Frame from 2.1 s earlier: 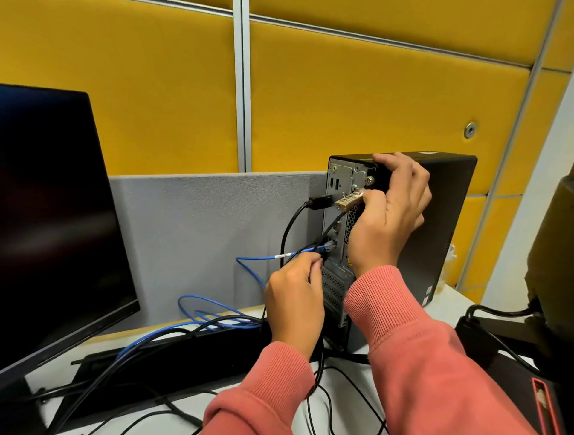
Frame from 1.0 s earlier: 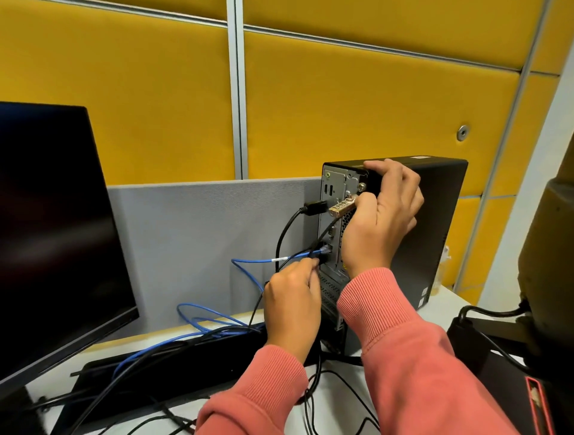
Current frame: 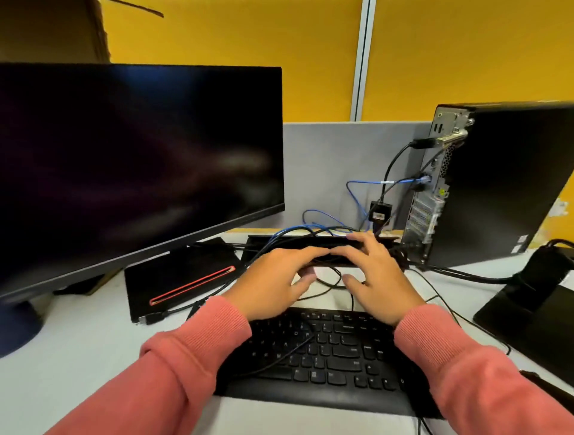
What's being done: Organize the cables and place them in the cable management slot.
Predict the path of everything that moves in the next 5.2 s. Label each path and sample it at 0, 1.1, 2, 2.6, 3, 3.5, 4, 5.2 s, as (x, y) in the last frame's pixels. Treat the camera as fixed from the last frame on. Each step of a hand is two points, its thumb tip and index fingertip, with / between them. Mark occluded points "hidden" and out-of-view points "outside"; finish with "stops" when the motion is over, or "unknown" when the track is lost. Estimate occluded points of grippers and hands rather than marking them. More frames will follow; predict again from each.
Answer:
thick black HDMI cable: (211, 294) (259, 244) (362, 141) (349, 198) (332, 225) (321, 233) (334, 224) (365, 186)
left hand: (315, 272)/(330, 243) (265, 243)/(272, 248) (320, 93)/(315, 98) (324, 123)/(341, 117) (296, 151)/(314, 145) (292, 165)/(316, 156) (322, 179)/(358, 182) (404, 125)/(407, 121)
right hand: (343, 277)/(329, 252) (280, 264)/(263, 227) (361, 129)/(361, 149) (345, 216)/(355, 225) (336, 233)/(340, 235) (329, 237)/(332, 239) (339, 231)/(340, 234) (512, 63)/(485, 66)

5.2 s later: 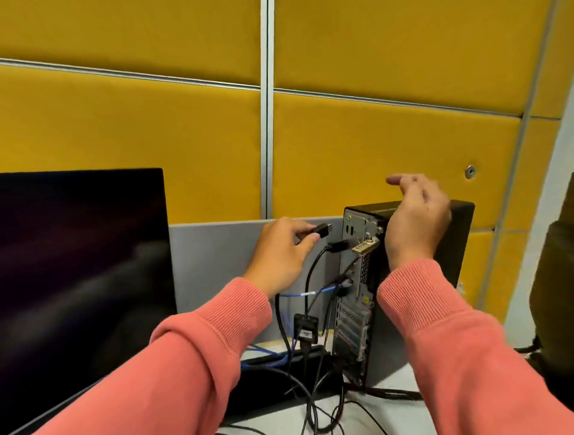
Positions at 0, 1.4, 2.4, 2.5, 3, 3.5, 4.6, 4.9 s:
thick black HDMI cable: (282, 327) (291, 332) (295, 332) (295, 330) (296, 336) (295, 342) (297, 301) (297, 301)
left hand: (316, 231)/(318, 226) (336, 228)/(335, 228) (339, 229)/(337, 230) (339, 228)/(337, 229) (338, 228)/(335, 230) (340, 226)/(338, 227) outside/(200, 394) (176, 409)/(185, 369)
right hand: (408, 180)/(384, 181) (397, 206)/(366, 209) (395, 206)/(365, 210) (394, 206)/(365, 210) (394, 206)/(366, 211) (394, 206)/(364, 211) outside (261, 367)/(244, 351)

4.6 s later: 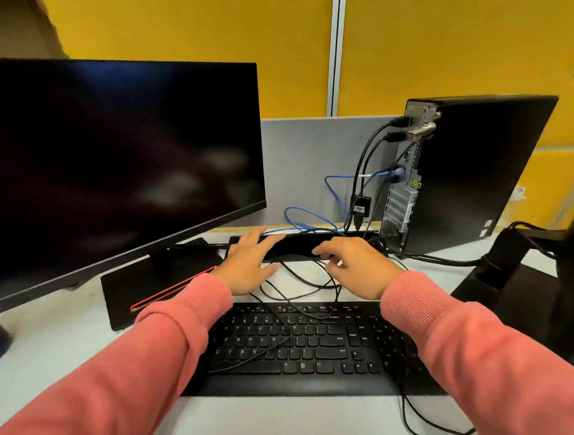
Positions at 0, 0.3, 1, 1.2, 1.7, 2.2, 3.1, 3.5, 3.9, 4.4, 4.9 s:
blue ethernet cable: (309, 219) (309, 219) (307, 201) (309, 194) (294, 206) (298, 214) (300, 202) (307, 228) (305, 236) (304, 241) (307, 249)
black cable slot lid: (300, 240) (300, 240) (296, 235) (296, 232) (299, 223) (294, 222) stops
left hand: (278, 264)/(284, 231) (268, 239)/(272, 220) (272, 233)/(264, 243) (272, 222)/(266, 230) (269, 221)/(272, 225) (276, 234)/(287, 228) (282, 224)/(289, 223) (284, 218)/(271, 237) (282, 223)/(281, 227) (293, 237)/(298, 234) (293, 238)/(296, 244)
right hand: (332, 261)/(313, 252) (325, 218)/(313, 210) (314, 203)/(317, 213) (320, 193)/(315, 202) (295, 204)/(298, 216) (305, 204)/(305, 212) (314, 198)/(305, 207) (321, 218)/(318, 228) (318, 232)/(316, 237) (307, 246)/(308, 237) (316, 248)/(322, 256)

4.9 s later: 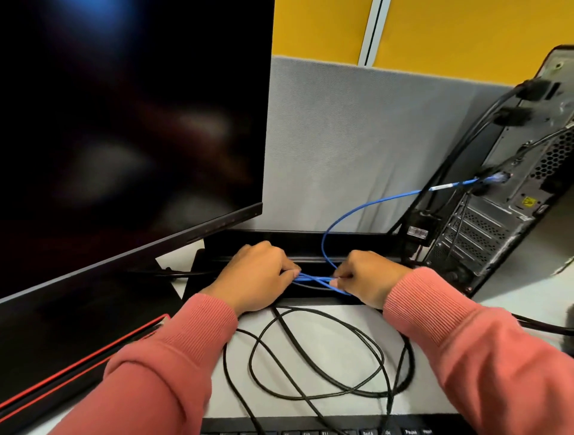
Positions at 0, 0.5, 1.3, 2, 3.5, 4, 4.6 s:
blue ethernet cable: (318, 280) (308, 272) (310, 262) (303, 263) (313, 266) (324, 268) (327, 266)
left hand: (299, 263)/(300, 268) (298, 263)/(300, 267) (294, 260)/(291, 261) (288, 253)/(299, 248) (301, 279)/(295, 278) (302, 269)/(293, 273) (306, 278)/(287, 289)
right hand: (332, 279)/(341, 293) (308, 274)/(308, 265) (325, 291)/(317, 259) (311, 275)/(313, 262) (328, 258)/(330, 249) (336, 282)/(331, 265) (324, 288)/(335, 306)

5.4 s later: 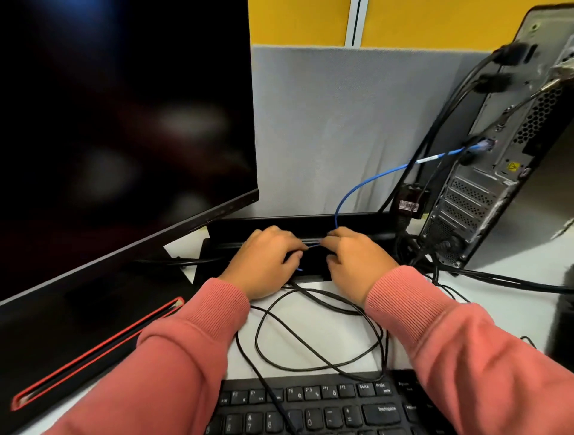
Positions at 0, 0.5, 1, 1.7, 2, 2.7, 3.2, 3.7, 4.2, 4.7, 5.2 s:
blue ethernet cable: (335, 224) (337, 241) stops
thin black keyboard cable: (323, 365) (334, 310) (301, 307) (339, 132) (326, 202) (309, 136) (293, 191) (301, 206) (299, 171) (297, 212) (284, 268)
left hand: (300, 250)/(307, 246) (315, 320)/(318, 281) (258, 285)/(254, 298) (286, 73)/(281, 88) (291, 158)/(301, 149) (211, 243)/(206, 270) (275, 313)/(268, 320) (262, 332)/(255, 334) (301, 212)/(299, 215) (305, 263)/(299, 267) (291, 340)/(298, 279)
right hand: (330, 254)/(319, 248) (423, 304)/(408, 307) (392, 377)/(378, 341) (435, 260)/(430, 238) (438, 201)/(415, 163) (465, 131)/(457, 129) (356, 243)/(349, 240) (363, 243)/(364, 247) (348, 263)/(344, 261) (325, 265)/(322, 239) (329, 261)/(331, 266)

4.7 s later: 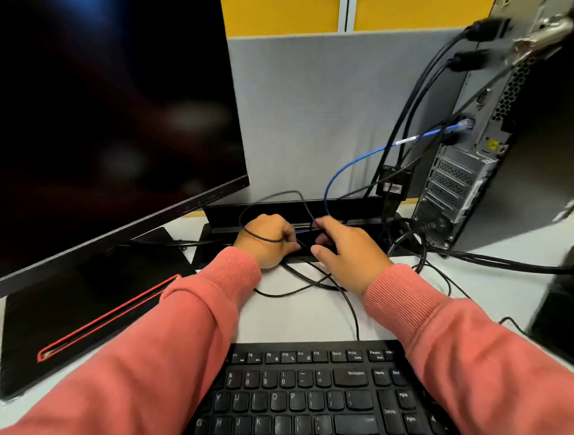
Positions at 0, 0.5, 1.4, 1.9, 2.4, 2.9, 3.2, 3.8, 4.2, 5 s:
thin black keyboard cable: (291, 197) (277, 251) (296, 239) (297, 236) (304, 237) (297, 240) (304, 240) (297, 247) stops
left hand: (298, 246)/(292, 249) (275, 312)/(287, 259) (283, 234)/(277, 238) (275, 247)/(278, 202) (292, 241)/(282, 258) (283, 236)/(285, 244) (297, 245)/(308, 240) (286, 242)/(289, 241) (281, 241)/(272, 233) (287, 245)/(279, 229)
right hand: (313, 246)/(311, 222) (321, 244)/(324, 250) (338, 254)/(313, 237) (306, 251)/(316, 267) (312, 254)/(314, 261) (304, 241)/(313, 257) (307, 245)/(310, 252) (303, 242)/(306, 236) (304, 243)/(317, 229) (293, 243)/(316, 240)

